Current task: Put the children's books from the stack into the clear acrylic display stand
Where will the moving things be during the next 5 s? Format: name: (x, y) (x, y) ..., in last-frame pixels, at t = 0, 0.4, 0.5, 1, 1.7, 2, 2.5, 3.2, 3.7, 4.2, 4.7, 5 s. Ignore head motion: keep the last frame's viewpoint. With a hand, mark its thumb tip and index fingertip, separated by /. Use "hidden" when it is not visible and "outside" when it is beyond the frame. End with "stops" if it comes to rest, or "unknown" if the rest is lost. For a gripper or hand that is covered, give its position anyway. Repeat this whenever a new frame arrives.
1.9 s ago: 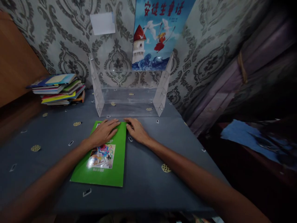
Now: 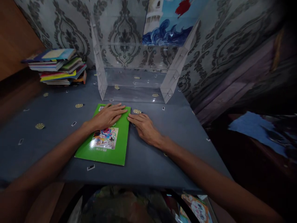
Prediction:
green children's book: (106, 132) (106, 132) (106, 132) (106, 132) (106, 132) (106, 132) (106, 132) (106, 132) (106, 132) (106, 132) (107, 134) (107, 126)
left hand: (121, 115)/(127, 111) (120, 119)/(128, 118) (120, 121)/(129, 119) (119, 125)/(130, 125) (116, 126)/(129, 127) (114, 126)/(129, 127) (118, 127)/(129, 129) (118, 128)/(128, 129) (117, 131)/(127, 131) (117, 133)/(127, 134) (112, 133)/(128, 132) (113, 125)/(128, 123)
right hand: (135, 124)/(125, 119) (136, 133)/(124, 129) (136, 134)/(124, 129) (135, 138)/(124, 134) (135, 141)/(123, 137) (136, 141)/(123, 137) (137, 141)/(123, 137) (137, 141)/(123, 137) (137, 141)/(123, 138) (134, 145)/(123, 140) (122, 164)/(121, 146) (127, 150)/(123, 138)

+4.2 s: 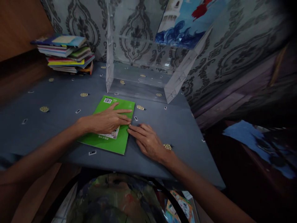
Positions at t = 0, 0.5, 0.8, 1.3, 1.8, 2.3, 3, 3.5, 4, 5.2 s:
green children's book: (109, 123) (110, 123) (111, 116) stops
left hand: (121, 124)/(130, 126) (116, 124)/(131, 124) (117, 117)/(131, 116) (118, 115)/(131, 114) (117, 122)/(131, 122) (116, 128)/(132, 130) (121, 145)/(131, 136) (110, 147)/(121, 138) (76, 156)/(96, 139) (80, 141)/(96, 133)
right hand: (136, 137)/(126, 132) (123, 152)/(123, 136) (128, 140)/(126, 130) (131, 138)/(126, 128) (131, 141)/(126, 131) (132, 146)/(126, 136) (132, 150)/(125, 138) (131, 151)/(126, 139) (131, 150)/(126, 139) (95, 118)/(90, 115)

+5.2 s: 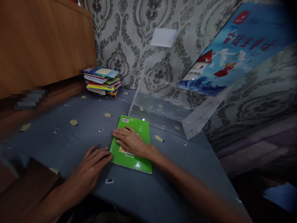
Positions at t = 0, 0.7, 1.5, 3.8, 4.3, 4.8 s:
green children's book: (133, 141) (132, 144) (149, 203) (148, 146) (144, 144) (145, 145)
left hand: (98, 163)/(114, 157) (107, 149)/(119, 142) (112, 213)/(136, 208) (169, 129)/(157, 132) (158, 128)/(155, 125) (155, 130)/(162, 131)
right hand: (115, 141)/(110, 136) (120, 126)/(117, 121) (130, 168)/(123, 155) (181, 139)/(164, 141) (176, 146)/(169, 141) (175, 149)/(167, 142)

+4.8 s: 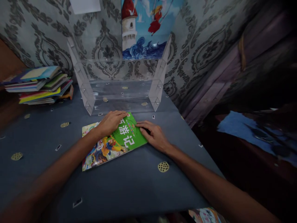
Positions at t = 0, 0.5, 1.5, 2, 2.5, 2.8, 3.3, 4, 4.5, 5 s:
left hand: (120, 118)/(129, 115) (136, 135)/(134, 130) (139, 145)/(138, 137) (138, 143)/(137, 137) (138, 142)/(138, 137) (139, 144)/(139, 137) (139, 145)/(138, 136) (132, 149)/(142, 141) (131, 151)/(142, 141) (107, 160)/(111, 146)
right hand: (140, 129)/(132, 126) (142, 131)/(135, 130) (148, 142)/(142, 138) (148, 144)/(142, 136) (149, 143)/(141, 135) (148, 144)/(142, 138) (147, 145)/(143, 142) (146, 145)/(145, 143) (145, 146)/(144, 143) (137, 151)/(133, 149)

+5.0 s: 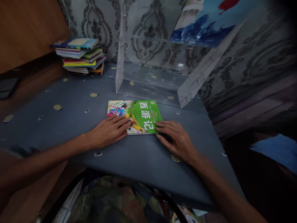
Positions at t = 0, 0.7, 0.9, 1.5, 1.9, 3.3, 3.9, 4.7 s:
left hand: (126, 134)/(132, 124) (108, 136)/(114, 125) (109, 134)/(114, 125) (109, 129)/(114, 124) (107, 135)/(113, 127) (107, 134)/(112, 127) (121, 123)/(118, 123) (144, 104)/(158, 103)
right hand: (157, 135)/(153, 132) (115, 137)/(111, 130) (113, 135)/(110, 129) (113, 133)/(108, 129) (116, 136)/(109, 130) (114, 135)/(109, 130) (132, 132)/(127, 128) (160, 106)/(153, 104)

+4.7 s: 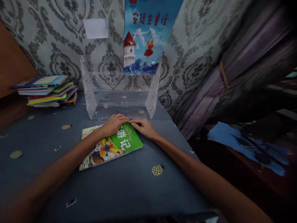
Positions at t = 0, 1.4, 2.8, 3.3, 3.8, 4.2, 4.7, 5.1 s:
green children's book: (111, 143) (111, 144) (111, 144) (111, 143) (103, 144) stops
left hand: (118, 124)/(130, 121) (120, 124)/(130, 123) (124, 129)/(133, 127) (123, 129)/(132, 127) (117, 128)/(124, 125) (119, 131)/(127, 129) (121, 133)/(128, 130) (121, 135)/(129, 133)
right hand: (131, 123)/(126, 123) (131, 129)/(125, 128) (134, 138)/(128, 133) unknown

